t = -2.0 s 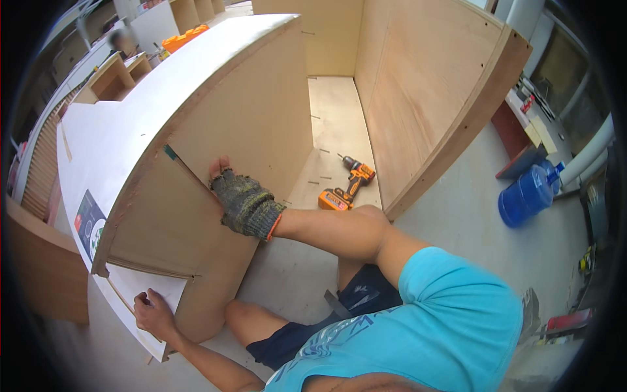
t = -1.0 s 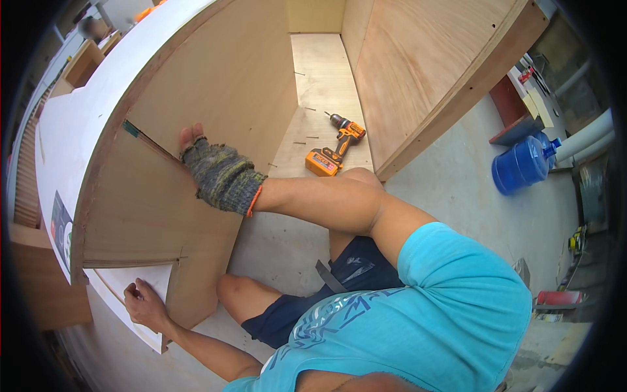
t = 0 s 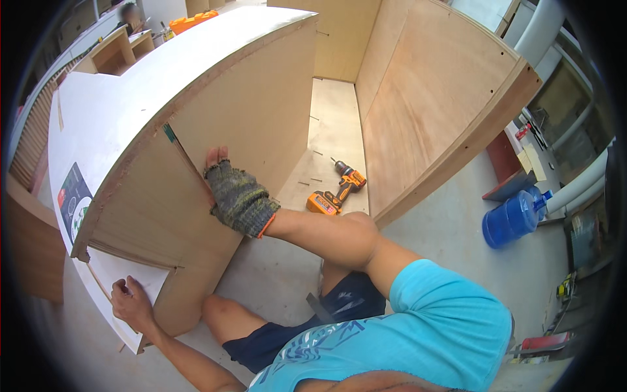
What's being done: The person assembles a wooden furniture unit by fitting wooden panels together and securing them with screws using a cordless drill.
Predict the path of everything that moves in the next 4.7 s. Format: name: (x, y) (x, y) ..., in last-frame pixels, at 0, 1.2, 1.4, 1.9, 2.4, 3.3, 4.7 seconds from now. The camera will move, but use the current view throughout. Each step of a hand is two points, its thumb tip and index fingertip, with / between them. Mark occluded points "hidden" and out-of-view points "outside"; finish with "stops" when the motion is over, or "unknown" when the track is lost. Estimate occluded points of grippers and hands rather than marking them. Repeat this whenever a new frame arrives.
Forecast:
right hand: (217, 199)/(214, 151) (214, 200)/(217, 148) (215, 200)/(216, 149) (214, 203)/(216, 149) (212, 203)/(215, 149) (224, 187)/(214, 148) (221, 191)/(213, 149)

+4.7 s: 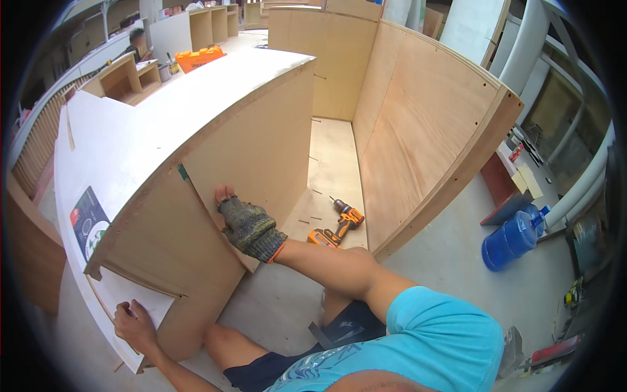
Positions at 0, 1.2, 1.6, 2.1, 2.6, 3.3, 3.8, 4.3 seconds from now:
right hand: (227, 226)/(220, 187) (234, 212)/(224, 190) (240, 208)/(223, 182) (239, 206)/(224, 181) (239, 208)/(226, 182) (235, 209)/(226, 182) (237, 210)/(229, 183) (236, 205)/(229, 178)

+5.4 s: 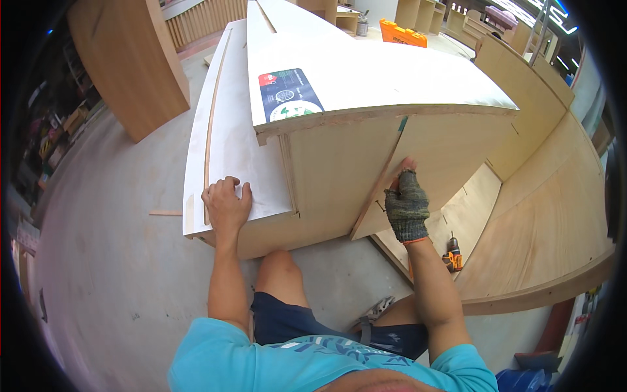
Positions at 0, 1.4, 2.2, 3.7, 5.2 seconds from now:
orange and black cordless drill: (451, 259) (451, 259) (451, 259) (451, 259) (433, 264)
left hand: (246, 187)/(237, 185) (229, 170)/(222, 169) (327, 77)/(329, 47) (324, 72)/(332, 54) (316, 74)/(321, 56)
right hand: (398, 181)/(408, 158) (390, 188)/(406, 156) (381, 185)/(397, 153) (387, 187)/(401, 156) (439, 258)/(435, 261)

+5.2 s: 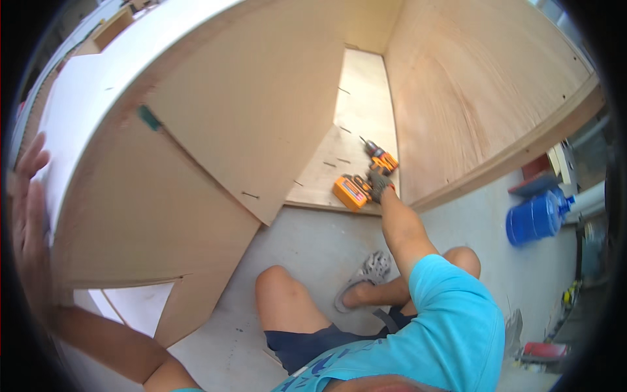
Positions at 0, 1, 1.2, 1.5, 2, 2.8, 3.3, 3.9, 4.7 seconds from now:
orange and black cordless drill: (370, 176) (351, 207) (341, 217) (337, 227) (336, 230) (332, 230) (331, 231) (334, 229) (340, 226)
left hand: (40, 172)/(44, 132) (49, 161)/(56, 125) (50, 163)/(58, 126) (52, 172)/(56, 135) (43, 164)/(57, 129) (36, 158)/(44, 144) (36, 160)/(45, 137) (36, 155)/(49, 122) (30, 162)/(39, 124)
right hand: (371, 167)/(369, 173) (340, 200)/(343, 204) (323, 214)/(329, 214) (318, 225)/(322, 215) (315, 237)/(321, 222) (317, 237)/(319, 227) (314, 239)/(319, 229) (316, 246)/(321, 230) (323, 241)/(321, 228)

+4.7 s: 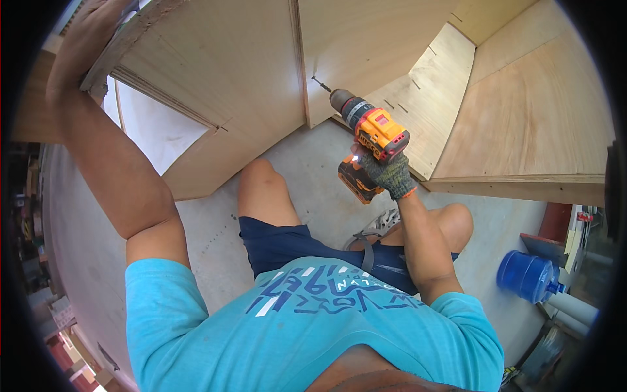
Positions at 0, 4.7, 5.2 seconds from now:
orange and black cordless drill: (372, 149) (409, 148) (355, 142)
right hand: (353, 151)/(356, 141) (401, 143)/(407, 138) (341, 145)/(343, 134)

